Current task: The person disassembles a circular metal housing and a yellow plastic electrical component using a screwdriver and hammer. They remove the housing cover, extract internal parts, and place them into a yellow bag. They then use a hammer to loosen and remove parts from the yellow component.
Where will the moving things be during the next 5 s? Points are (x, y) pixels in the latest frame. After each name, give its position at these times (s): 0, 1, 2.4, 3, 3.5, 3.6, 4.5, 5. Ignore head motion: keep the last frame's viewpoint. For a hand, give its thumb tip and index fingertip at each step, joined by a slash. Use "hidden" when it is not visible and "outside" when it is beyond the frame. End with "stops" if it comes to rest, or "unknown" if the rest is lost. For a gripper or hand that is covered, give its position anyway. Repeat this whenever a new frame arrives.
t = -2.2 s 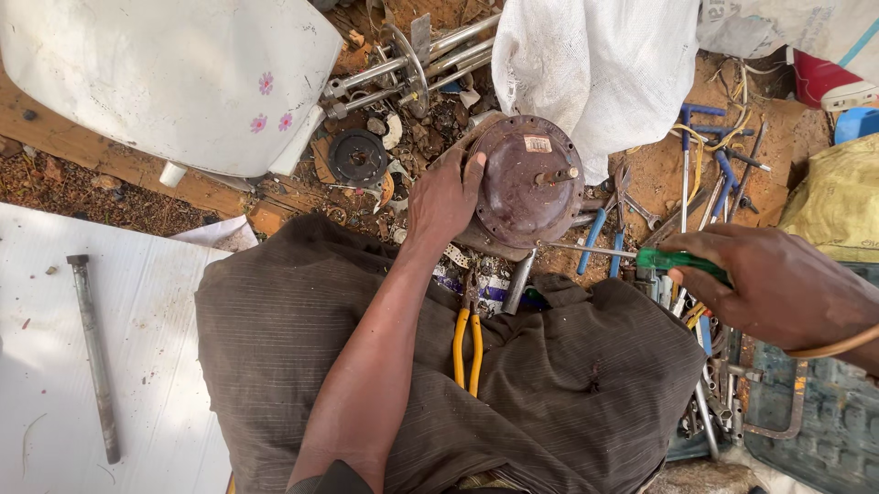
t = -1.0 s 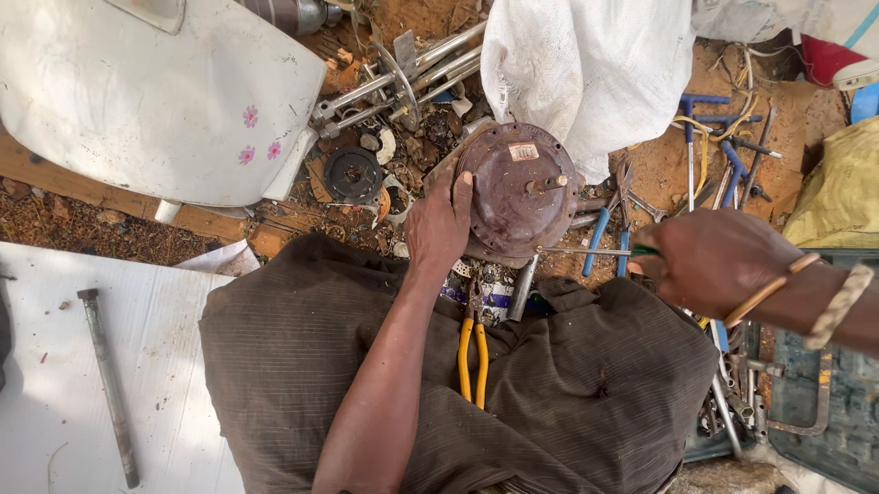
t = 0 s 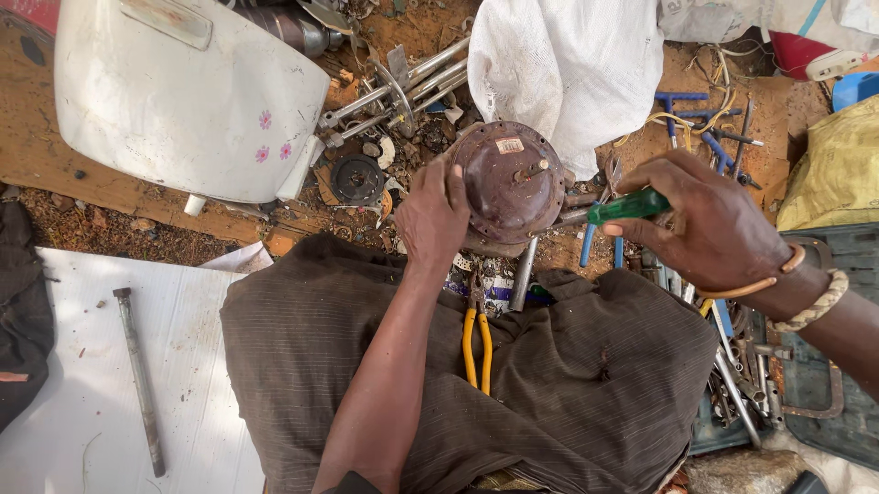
green-handled screwdriver: (604, 213) (611, 218) (619, 235) (622, 239) (675, 197) (670, 190) (610, 177) (610, 177)
left hand: (461, 165)/(447, 154) (519, 245)/(528, 230) (504, 210)/(500, 225) outside outside outside (435, 196)/(429, 187) (447, 187)/(432, 187)
right hand: (612, 232)/(631, 192) (570, 230)/(588, 203) (589, 243)/(589, 228) (601, 245)/(607, 234) (651, 208)/(651, 196) (649, 198)/(647, 189) (511, 184)/(520, 152) (555, 191)/(568, 167)

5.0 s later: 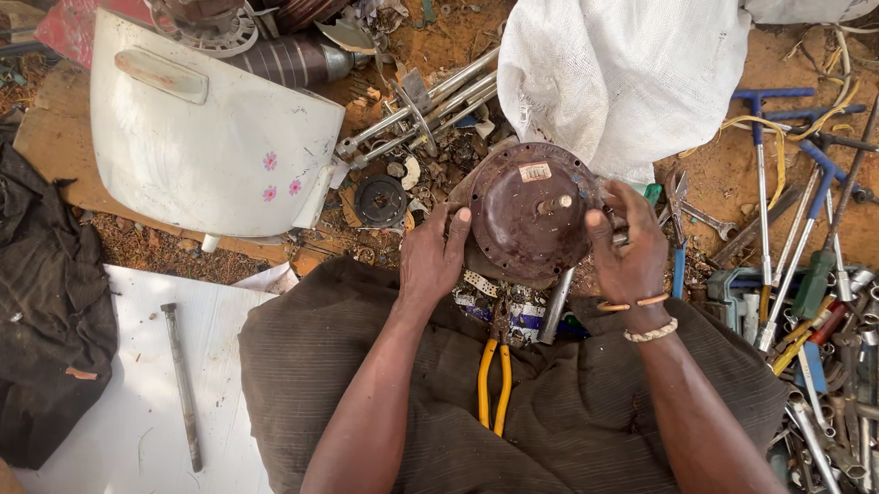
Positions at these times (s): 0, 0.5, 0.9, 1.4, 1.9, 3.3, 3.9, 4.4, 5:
maroon housing half with sticker: (533, 210) (545, 211) (664, 259) (602, 316) hidden hidden hidden hidden (593, 282)
plain maroon housing cover: hidden hidden (668, 213) (600, 267) (599, 279) (567, 263) (568, 257) (593, 199) (489, 310)
copper-wound stator with shaft: (554, 204) (563, 229) (653, 316) hidden hidden hidden hidden hidden (557, 213)
left hand: (467, 212)/(457, 208) (485, 213)/(468, 207) (529, 259)/(529, 213) (518, 291)/(527, 290) (507, 265)/(511, 259) (508, 241)/(492, 228) (509, 246)/(475, 220) (503, 247)/(502, 181) (372, 210)/(470, 178)
right hand: (589, 217)/(608, 188) (635, 202)/(603, 200) (819, 232)/(756, 199) (697, 248)/(676, 217) (676, 278)/(664, 231) (625, 258)/(627, 231) (621, 261)/(628, 231) (669, 198)/(690, 140) (550, 361)/(560, 362)

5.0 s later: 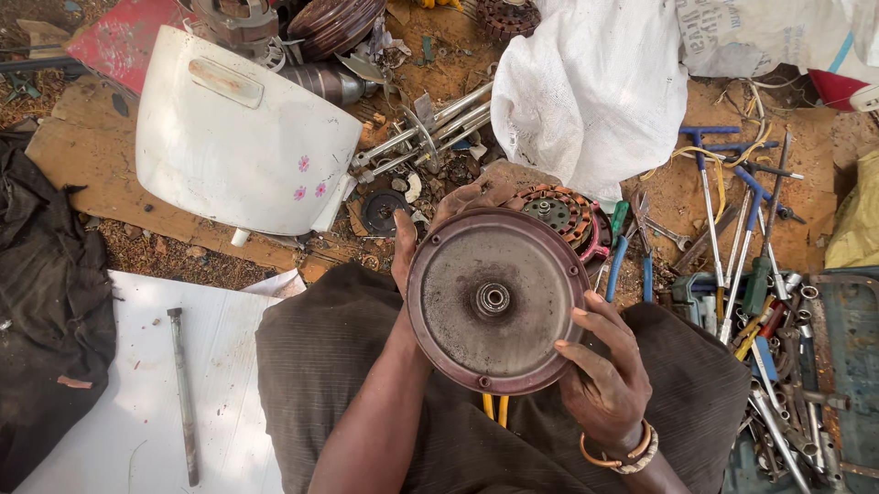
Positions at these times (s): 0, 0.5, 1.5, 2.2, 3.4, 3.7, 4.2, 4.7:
maroon housing half with sticker: (593, 244) (593, 244) (593, 244) (593, 244) (604, 243) (601, 239) (581, 241) (574, 235)
plain maroon housing cover: (496, 299) (512, 311) outside hidden hidden hidden hidden hidden
copper-wound stator with shaft: (552, 215) (552, 215) (552, 215) (552, 215) (569, 239) (565, 240) (562, 243) (614, 245)
pink rotor ring: (596, 239) (596, 239) (596, 239) (596, 239) (614, 242) (610, 239) (588, 238) (589, 233)
left hand: (391, 211)/(476, 187) (426, 220)/(506, 217) outside (434, 341)/(414, 332) (496, 240)/(486, 240) (490, 244)/(472, 239) (501, 241)/(486, 255) (510, 249)/(483, 258)
right hand: (549, 347)/(561, 341) (565, 354)/(594, 338) unknown

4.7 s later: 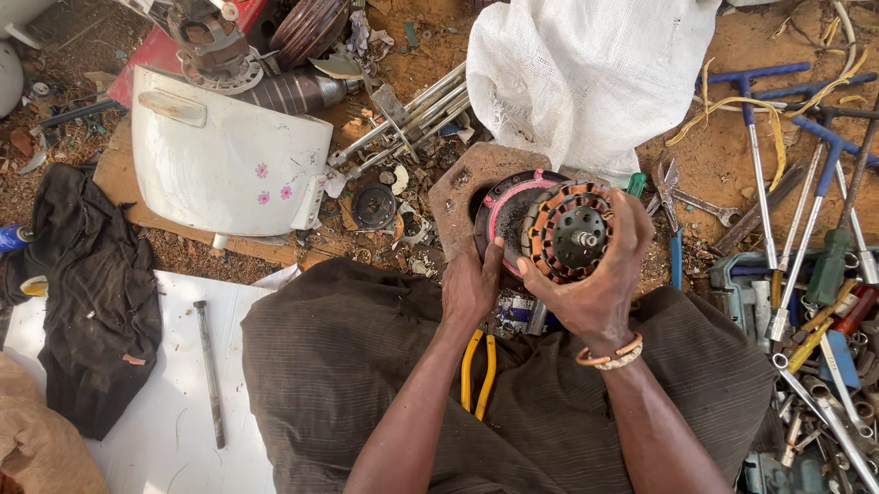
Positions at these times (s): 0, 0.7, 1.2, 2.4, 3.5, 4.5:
maroon housing half with sticker: (519, 226) (533, 233) (500, 216) (565, 127) (617, 240) (491, 246)
copper-wound stator with shaft: (574, 235) (633, 182) (578, 162) stops
pink rotor ring: (527, 224) (533, 232) (499, 210) hidden hidden (563, 196)
left hand: (499, 240)/(479, 250) (535, 304)/(529, 279) (426, 257)/(417, 238) (394, 216)/(404, 216) (397, 214)/(405, 217) (443, 241)/(440, 236)
right hand: (527, 259)/(623, 193) (603, 211)/(652, 173) (508, 269)/(515, 235) (634, 101)/(602, 83) (683, 193)/(666, 197) (588, 219)/(586, 216)

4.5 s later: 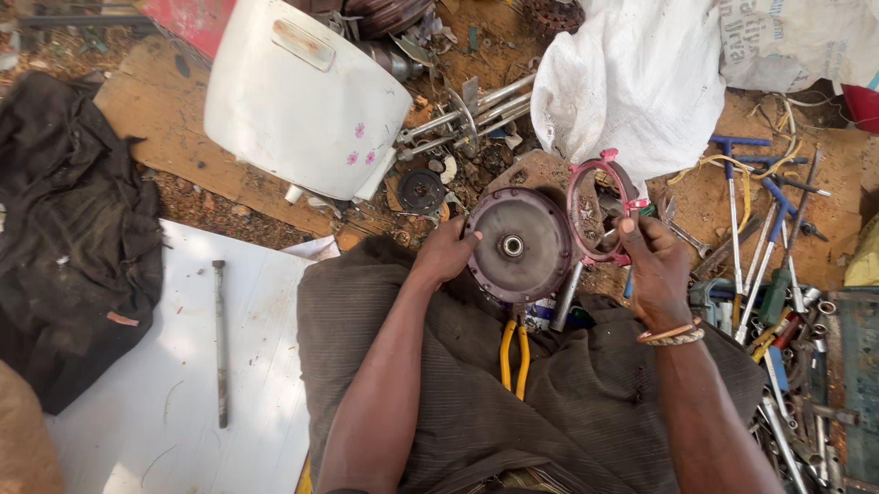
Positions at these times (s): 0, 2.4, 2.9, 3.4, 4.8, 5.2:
green-handled screwdriver: (646, 210) (646, 210) (646, 210) (627, 224) (639, 211) (639, 211)
maroon housing half with sticker: (516, 246) outside outside hidden hidden hidden
copper-wound stator with shaft: (612, 182) (612, 182) (612, 182) (612, 182) (569, 45) (482, 52)
left hand: (481, 234)/(471, 230) outside outside (221, 449)/(200, 460) unknown
right hand: (632, 229)/(622, 228) (606, 241)/(601, 241) (606, 246)/(604, 243) (633, 211)/(645, 193) (568, 52)/(582, 67) (529, 181)/(528, 171)

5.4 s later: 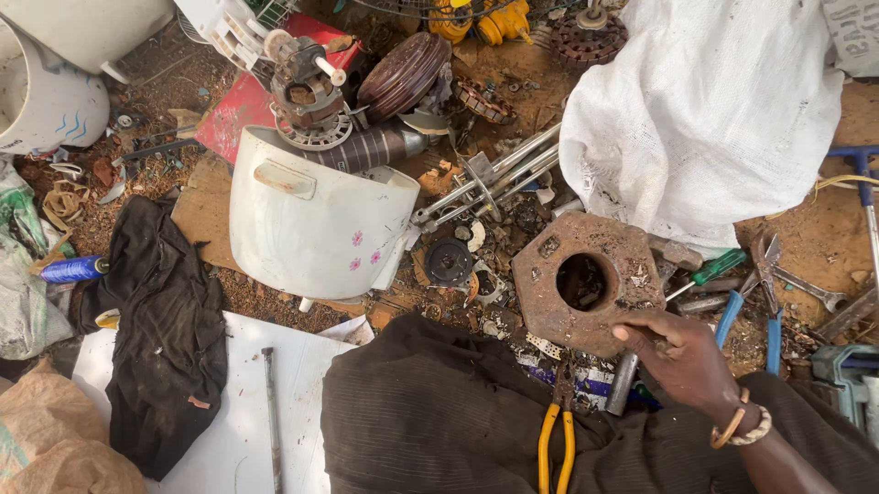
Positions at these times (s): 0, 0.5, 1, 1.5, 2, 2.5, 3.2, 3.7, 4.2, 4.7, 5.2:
yellow plastic electrical component: (503, 21) (503, 21) (502, 19) (565, 51) (490, 311) (498, 315) (494, 317) (499, 304) (512, 285) (528, 292) (533, 304)
metal-handled hammer: (626, 370) (626, 370) (626, 370) (626, 370) (626, 370) (626, 370) (626, 370) (650, 332) (689, 335) (711, 393) (560, 434)
left hand: (416, 449)/(418, 458) (502, 325)/(499, 320) (503, 55)/(526, 11) (560, 78)/(578, 59) (479, 307)/(460, 298) (496, 307)/(484, 293) (487, 299)/(466, 292) (476, 297)/(470, 296) (476, 276)/(483, 267) (491, 269)/(487, 268) (505, 280)/(507, 291)
right hand: (618, 333)/(616, 317) (621, 280)/(623, 275) (611, 284)/(609, 284) (612, 276)/(610, 275) (677, 251)/(682, 251) (648, 318)/(663, 311) (731, 283)/(740, 277) (612, 337)/(651, 335) (663, 299)/(664, 297) (712, 372)/(711, 325) (584, 411)/(583, 415)

